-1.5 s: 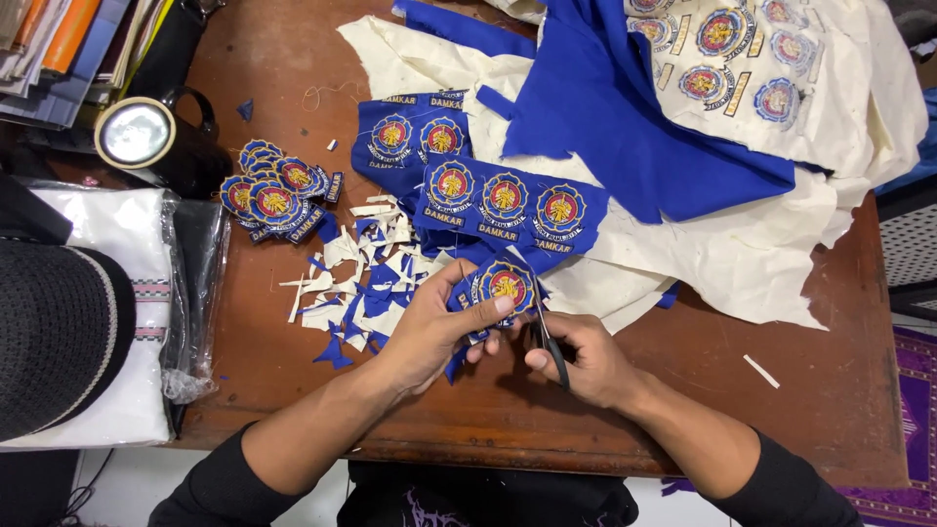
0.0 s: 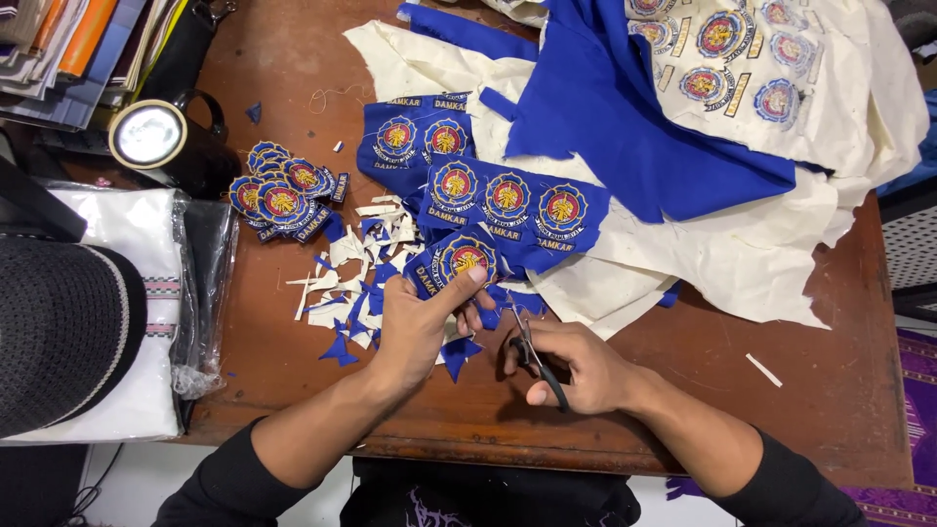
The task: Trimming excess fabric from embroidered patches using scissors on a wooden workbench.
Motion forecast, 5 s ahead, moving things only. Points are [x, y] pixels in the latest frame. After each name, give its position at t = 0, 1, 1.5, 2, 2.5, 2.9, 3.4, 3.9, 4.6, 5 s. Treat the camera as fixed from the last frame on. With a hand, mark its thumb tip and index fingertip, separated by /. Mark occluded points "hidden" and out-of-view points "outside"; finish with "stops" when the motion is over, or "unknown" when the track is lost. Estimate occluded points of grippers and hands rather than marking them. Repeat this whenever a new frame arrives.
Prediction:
black-handled scissors: [533, 356] [537, 333] [531, 335] [531, 318] [531, 318] [524, 315] [524, 310] [525, 308] [522, 310] [534, 332]
blue embroidered DAMKAR patch: [460, 265] [457, 258] [461, 264] [466, 274] [453, 267] [464, 269] [469, 273] [466, 269] [469, 271] [479, 291]
left hand: [483, 274]/[481, 303] [477, 269]/[479, 290] [483, 269]/[483, 288] [495, 275]/[492, 307] [469, 263]/[475, 298] [473, 273]/[485, 301] [481, 269]/[498, 302] [472, 265]/[493, 291] [475, 262]/[500, 285] [495, 285]/[501, 281]
right hand: [518, 402]/[507, 372] [527, 360]/[517, 340] [526, 363]/[526, 339] [516, 334]/[514, 309] [524, 344]/[557, 338] [521, 335]/[559, 327] [521, 330]/[558, 321] [525, 329]/[562, 323] [529, 327]/[557, 322] [522, 354]/[536, 340]

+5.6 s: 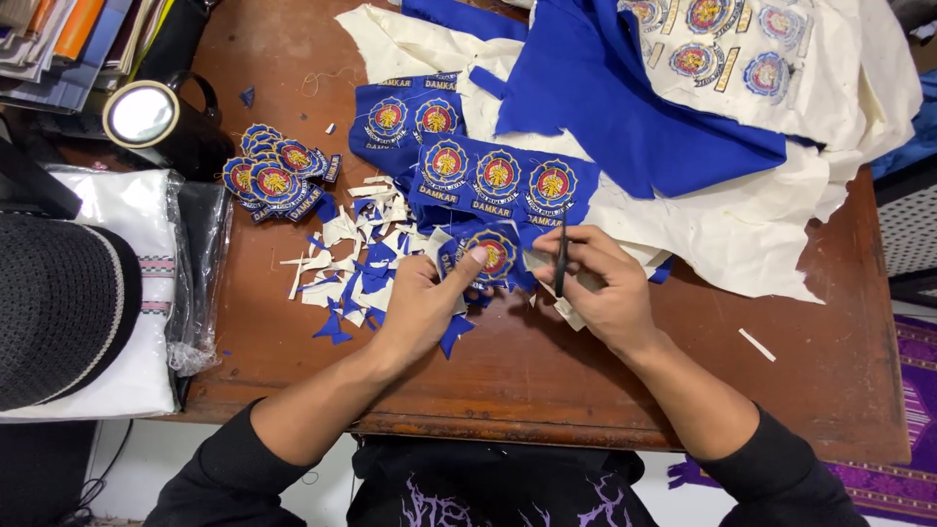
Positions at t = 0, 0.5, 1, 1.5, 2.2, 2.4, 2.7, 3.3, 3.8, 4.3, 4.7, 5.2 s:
black-handled scissors: [562, 252] [546, 264] [535, 289] [543, 318] [525, 316] [527, 315] [526, 312] [524, 311] [521, 316] stops
blue embroidered DAMKAR patch: [482, 256] [495, 269] [490, 275] [453, 249] [448, 250] [451, 255] [454, 254] [473, 275] stops
left hand: [483, 257]/[484, 286] [505, 264]/[504, 287] [520, 280]/[512, 300] [474, 243]/[475, 266] [478, 246]/[478, 275] [477, 247]/[477, 277] [478, 248]/[481, 274] [497, 278]/[493, 301] [497, 276]/[490, 309] stops
right hand: [530, 271]/[536, 257] [527, 285]/[541, 294] [535, 294]/[543, 293] [525, 346]/[544, 342] [512, 363]/[532, 351] [517, 359]/[531, 354] [534, 348]/[536, 360] [516, 338]/[508, 345] [511, 349]/[501, 348] [523, 349]/[499, 353] [515, 357]/[500, 353] [514, 357]/[502, 354]

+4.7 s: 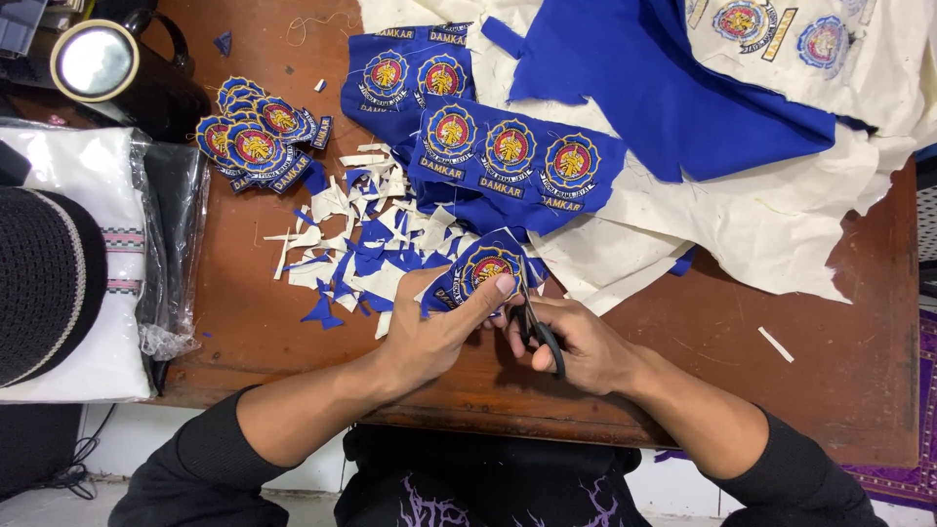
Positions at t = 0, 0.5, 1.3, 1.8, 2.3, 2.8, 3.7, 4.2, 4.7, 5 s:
blue embroidered DAMKAR patch: [483, 277] [482, 274] [479, 274] [481, 278] [483, 277] [484, 274] [492, 293] stops
left hand: [510, 274]/[501, 313] [510, 272]/[502, 308] [503, 272]/[496, 287] [504, 284]/[498, 300] [504, 279]/[497, 302] [501, 274]/[496, 294] [501, 274]/[497, 291] [496, 279]/[497, 291] [495, 279]/[496, 293] [484, 264]/[492, 282]
right hand: [528, 366]/[508, 354] [526, 366]/[510, 354] [546, 368]/[522, 372] [542, 378]/[514, 368] [532, 373]/[508, 361] [527, 363]/[504, 355] [536, 359]/[519, 356] stops

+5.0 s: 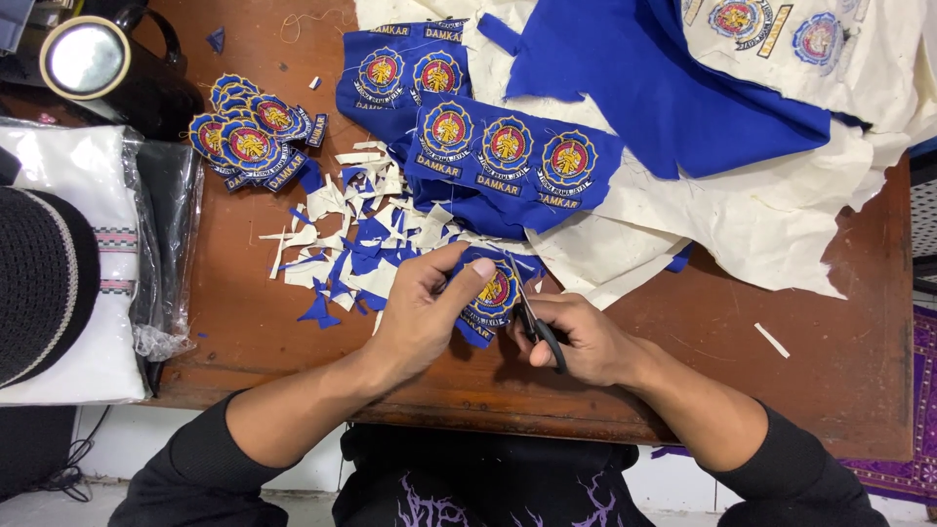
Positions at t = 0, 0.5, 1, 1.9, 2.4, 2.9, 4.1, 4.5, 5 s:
left hand: [483, 262]/[490, 280] [497, 273]/[502, 282] [497, 275]/[498, 276] [495, 275]/[495, 283] [486, 268]/[485, 282] [490, 272]/[490, 284] stops
right hand: [525, 359]/[523, 357] [521, 363]/[526, 357] [529, 357]/[524, 357] [524, 356]/[525, 355] [528, 359]/[520, 358] [550, 351]/[534, 369] [545, 356]/[535, 367] [544, 358]/[537, 369] [547, 359]/[545, 368]

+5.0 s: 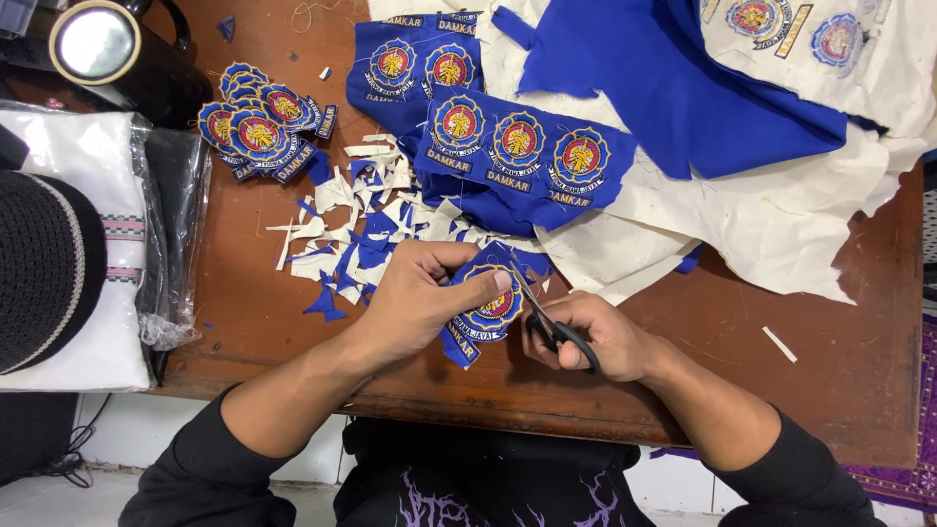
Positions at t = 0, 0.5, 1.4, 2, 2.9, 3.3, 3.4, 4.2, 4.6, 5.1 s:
left hand: [500, 276]/[495, 290] [501, 280]/[496, 291] [505, 279]/[499, 294] [516, 283]/[509, 299] [514, 283]/[507, 299] [515, 283]/[509, 297] [516, 283]/[511, 297] [518, 284]/[513, 303] [515, 284]/[509, 302] [511, 286]/[502, 304]
right hand: [556, 358]/[552, 367] [558, 360]/[551, 369] [556, 368]/[532, 368] [559, 367]/[532, 366] [546, 369]/[526, 367] [543, 367]/[524, 366] [542, 366]/[524, 365] [551, 366]/[528, 364] [547, 370]/[522, 362] [556, 375]/[521, 371]

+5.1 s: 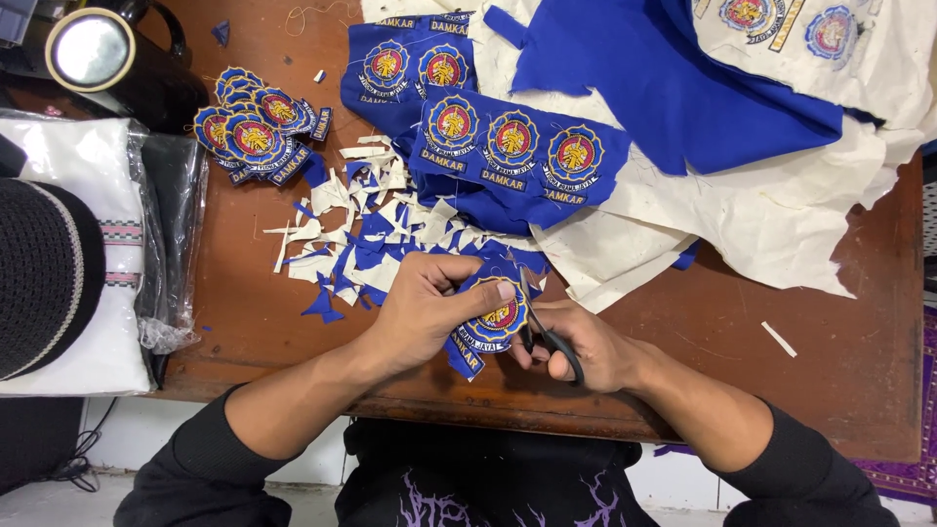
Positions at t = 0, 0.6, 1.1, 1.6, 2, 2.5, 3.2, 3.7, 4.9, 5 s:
black-handled scissors: [537, 326] [535, 326] [536, 326] [537, 324] [542, 326] [543, 327] [541, 325] [540, 323] [567, 257] [568, 258]
blue embroidered DAMKAR patch: [490, 313] [492, 315] [495, 315] [499, 313] [504, 313] [505, 313] [504, 311] [502, 310] [510, 326] [511, 326]
left hand: [506, 284]/[498, 302] [513, 286]/[504, 307] [509, 284]/[505, 302] [511, 283]/[509, 302] [508, 284]/[505, 307] [511, 286]/[508, 311] [513, 281]/[516, 298] [512, 279]/[517, 294] [537, 311]/[520, 329] [533, 310]/[517, 325]
right hand: [552, 372]/[518, 369] [544, 373]/[519, 365] [541, 370]/[519, 363] [539, 367]/[525, 363] [537, 367]/[521, 362] [538, 366]/[523, 360] [529, 357]/[523, 357] [523, 354]/[519, 356] [536, 292]/[540, 288] [536, 290]/[540, 288]

